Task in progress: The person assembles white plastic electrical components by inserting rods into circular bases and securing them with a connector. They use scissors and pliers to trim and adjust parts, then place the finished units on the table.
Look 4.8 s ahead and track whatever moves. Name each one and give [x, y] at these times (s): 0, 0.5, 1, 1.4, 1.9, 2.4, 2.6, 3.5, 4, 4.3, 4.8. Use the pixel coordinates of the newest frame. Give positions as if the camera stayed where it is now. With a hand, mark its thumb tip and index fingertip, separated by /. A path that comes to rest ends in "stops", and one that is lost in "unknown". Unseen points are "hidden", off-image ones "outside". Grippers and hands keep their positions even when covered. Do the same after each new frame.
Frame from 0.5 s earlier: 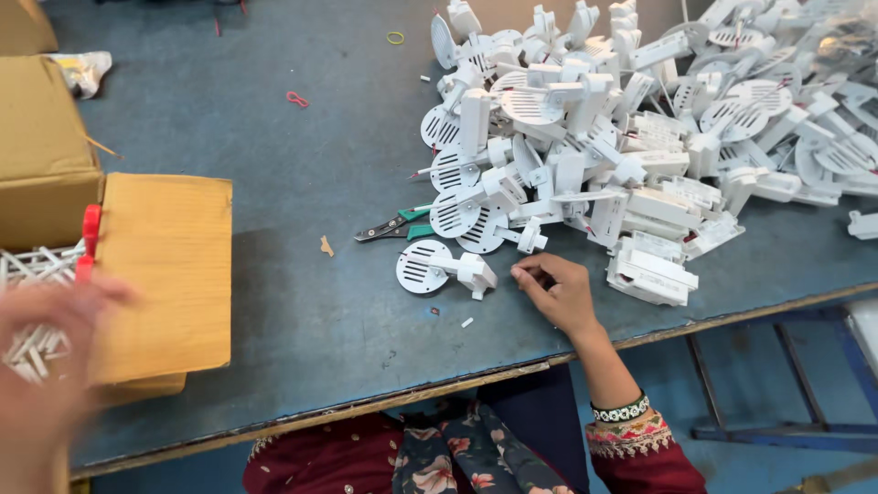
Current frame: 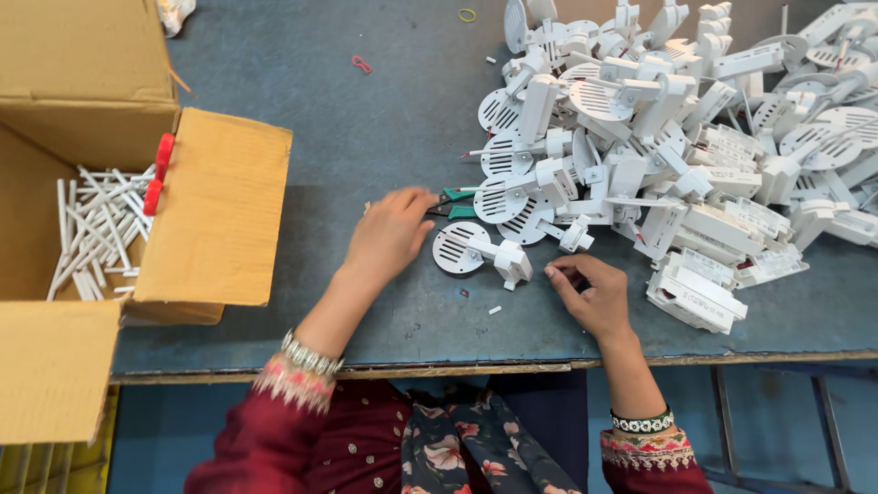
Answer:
white plastic fixture with round slotted base: [483, 252] [483, 252] [489, 256] [470, 282] [451, 307] [369, 298] [357, 309] [354, 311] [362, 311] [362, 315] [371, 318]
green-handled wire stripper pliers: [447, 204] [370, 181] stops
left hand: [431, 228]/[434, 207] [383, 217]/[377, 191] [450, 249]/[444, 242] [457, 283]/[447, 273] [439, 317]/[431, 308] [373, 278]/[365, 269] [374, 283]/[362, 263] [363, 292]/[350, 290] [354, 294]/[354, 293] [357, 297]/[353, 297] [388, 300]/[375, 297]
right hand: [549, 268]/[554, 264] [553, 269]/[558, 265] [560, 272]/[565, 267] [483, 300]/[492, 258] [461, 319]/[473, 284] [375, 323]/[378, 275] [396, 282]/[391, 258] [366, 284]/[367, 273] [378, 275]/[380, 271] [382, 276]/[384, 274] [436, 365]/[438, 362]

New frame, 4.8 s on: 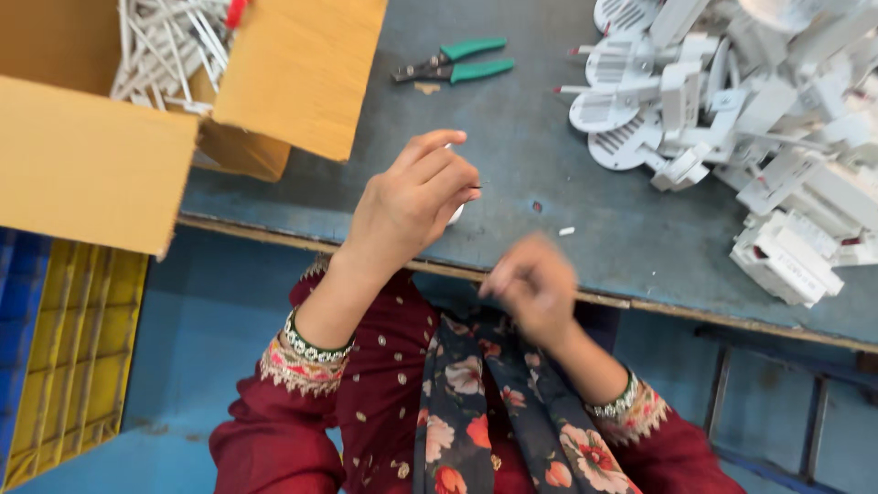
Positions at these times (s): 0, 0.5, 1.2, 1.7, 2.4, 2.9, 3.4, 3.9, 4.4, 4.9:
white plastic fixture with round slotted base: [454, 206] [463, 210] [459, 206] [426, 178] [422, 165] [507, 184] [500, 189] [505, 204] [513, 204] [513, 211]
green-handled wire stripper pliers: [450, 65] [450, 65] [452, 64] [453, 63] [626, 116] [560, 179] [593, 201] [574, 240] [591, 158] [592, 218]
left hand: [475, 190]/[467, 182] [483, 192]/[474, 188] [482, 191]/[469, 188] [465, 199]/[463, 200] [423, 157]/[426, 154] [510, 154]/[503, 146] [510, 134]/[504, 128] [503, 164]/[503, 155] [505, 205]/[511, 199] [511, 193]/[513, 186]
right hand: [497, 278]/[498, 276] [485, 276]/[487, 256] [489, 333]/[485, 318] [470, 89]/[472, 34] [650, 133]/[615, 172] [579, 197]/[548, 231] [578, 221]/[557, 211] [550, 280]/[532, 259] [564, 217]/[546, 193] [606, 227]/[595, 204]

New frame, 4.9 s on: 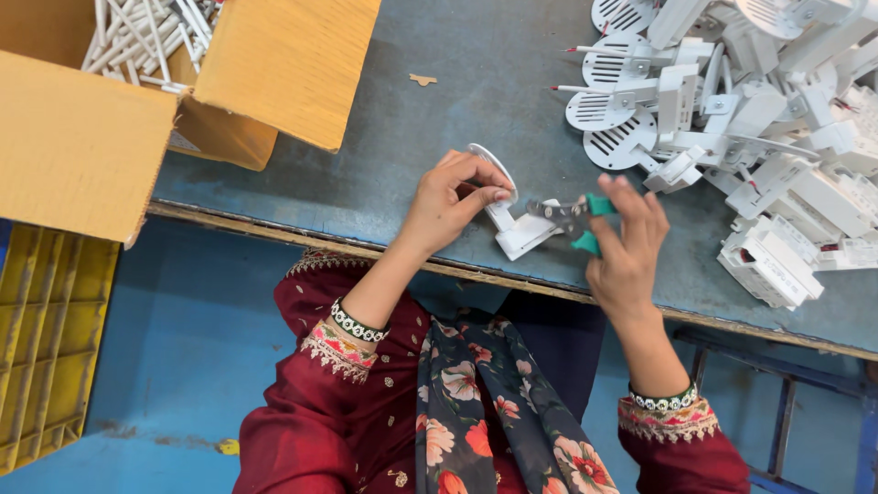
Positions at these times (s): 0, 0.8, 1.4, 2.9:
white plastic fixture with round slotted base: [505, 213] [516, 230] [516, 223] [514, 239]
green-handled wire stripper pliers: [582, 222] [585, 216] [566, 245] [574, 234]
left hand: [503, 194]/[505, 187] [516, 196]/[518, 191] [500, 209]/[508, 204] [507, 213]/[509, 205]
right hand: [595, 231]/[586, 209] [602, 238]/[591, 204] [583, 278]/[577, 240] [581, 244]/[594, 240]

